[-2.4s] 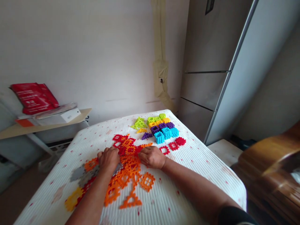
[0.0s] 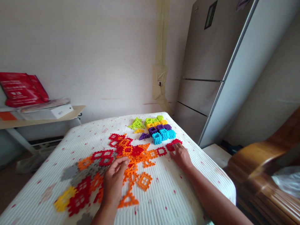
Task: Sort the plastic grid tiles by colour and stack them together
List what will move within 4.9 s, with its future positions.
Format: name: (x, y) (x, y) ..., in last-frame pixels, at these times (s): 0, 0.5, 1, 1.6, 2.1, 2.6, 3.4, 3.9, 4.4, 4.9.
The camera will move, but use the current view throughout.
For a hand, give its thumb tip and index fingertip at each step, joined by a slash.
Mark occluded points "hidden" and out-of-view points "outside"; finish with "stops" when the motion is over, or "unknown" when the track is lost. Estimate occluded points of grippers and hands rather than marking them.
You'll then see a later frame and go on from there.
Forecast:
left hand: (127, 161)/(126, 159) (127, 161)/(126, 160) (128, 161)/(126, 160) (127, 161)/(126, 159) (127, 161)/(126, 159) (126, 161)/(126, 160) (128, 162)/(127, 160) (117, 160)/(117, 158) (109, 160)/(109, 158) (111, 160)/(110, 157)
right hand: (173, 151)/(173, 150) (173, 150)/(172, 151) (172, 148)/(170, 149) (171, 150)/(170, 151) (168, 150)/(168, 151) (164, 155)/(164, 158) (163, 151)/(163, 154) (162, 153)/(163, 156) (156, 154)/(155, 157) (141, 154)/(142, 157)

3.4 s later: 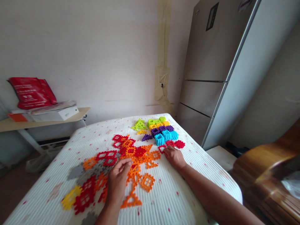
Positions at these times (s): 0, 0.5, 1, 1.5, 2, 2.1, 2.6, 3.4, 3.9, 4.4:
red square grid tile: hidden hidden hidden hidden hidden (132, 155) (133, 162) stops
left hand: (131, 162)/(130, 160) (121, 161)/(120, 159) (113, 160)/(113, 158) (115, 160)/(114, 158) (125, 161)/(124, 157) (128, 162)/(126, 155) (131, 163)/(129, 160) stops
right hand: (165, 152)/(166, 155) (165, 154)/(166, 158) (159, 155)/(158, 158) (144, 155)/(145, 157) (145, 151)/(144, 153) (143, 154)/(141, 155) (174, 144)/(171, 139) (181, 147)/(182, 144) (179, 146)/(181, 143) (182, 146)/(182, 143)

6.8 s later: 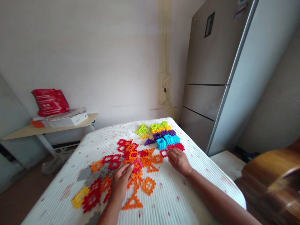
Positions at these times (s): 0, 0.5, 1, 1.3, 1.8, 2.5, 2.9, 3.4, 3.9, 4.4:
red square grid tile: (136, 165) (135, 165) (137, 164) (138, 164) (136, 166) (137, 166) (136, 166) (167, 138) (172, 148) (171, 148)
left hand: (133, 165)/(133, 165) (130, 165)/(130, 160) (132, 165)/(132, 161) (134, 167)/(132, 165) (133, 167)/(129, 161) (135, 167)/(131, 164) (136, 168)/(131, 165) (129, 164)/(126, 160) stops
right hand: (169, 155)/(167, 157) (137, 171)/(138, 163) (140, 171)/(141, 161) (142, 170)/(141, 160) (141, 172)/(141, 165) (139, 175)/(140, 165) (139, 175)/(140, 164) (168, 143)/(169, 139) (171, 149)/(175, 148) (170, 149)/(174, 149)

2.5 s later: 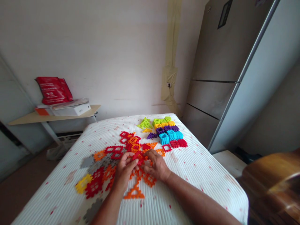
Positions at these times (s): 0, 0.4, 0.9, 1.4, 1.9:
red square grid tile: (139, 158) (139, 158) (171, 133) (175, 143) (174, 144)
left hand: (138, 159)/(133, 156) (138, 160)/(133, 157) (132, 156)/(129, 151) stops
right hand: (142, 167)/(143, 158) (142, 167)/(143, 157) (172, 138)/(174, 134) (174, 144)/(178, 144) (173, 144)/(177, 145)

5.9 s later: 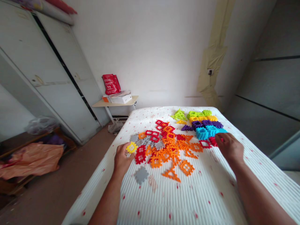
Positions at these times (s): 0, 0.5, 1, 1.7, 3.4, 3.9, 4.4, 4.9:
yellow square grid tile: (132, 148) (155, 145) (185, 146) (179, 147) hidden hidden hidden hidden
left hand: (133, 148)/(131, 143) (154, 149)/(148, 136) (180, 152)/(178, 141) (176, 148)/(171, 150) unknown
right hand: (217, 136)/(216, 138) (196, 142)/(193, 142) (187, 144)/(186, 146) (179, 156)/(178, 146) unknown

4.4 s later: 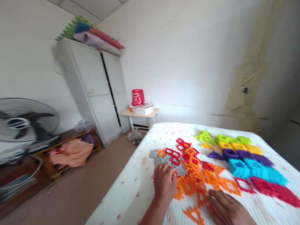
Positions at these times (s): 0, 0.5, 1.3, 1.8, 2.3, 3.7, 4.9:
grey solid square tile: (154, 154) (154, 154) (155, 153) (156, 155) (156, 154) (168, 159) (171, 161)
left hand: (175, 176)/(178, 175) (159, 167)/(163, 161) (150, 157)/(153, 151) (154, 159)/(156, 150) (155, 156)/(152, 147) (168, 162)/(168, 153) (169, 161)/(170, 158)
right hand: (214, 214)/(207, 205) (212, 205)/(212, 213) (213, 204)/(208, 204) (213, 205)/(209, 206) (211, 204)/(214, 212) (211, 184)/(210, 186) (198, 162)/(205, 159)

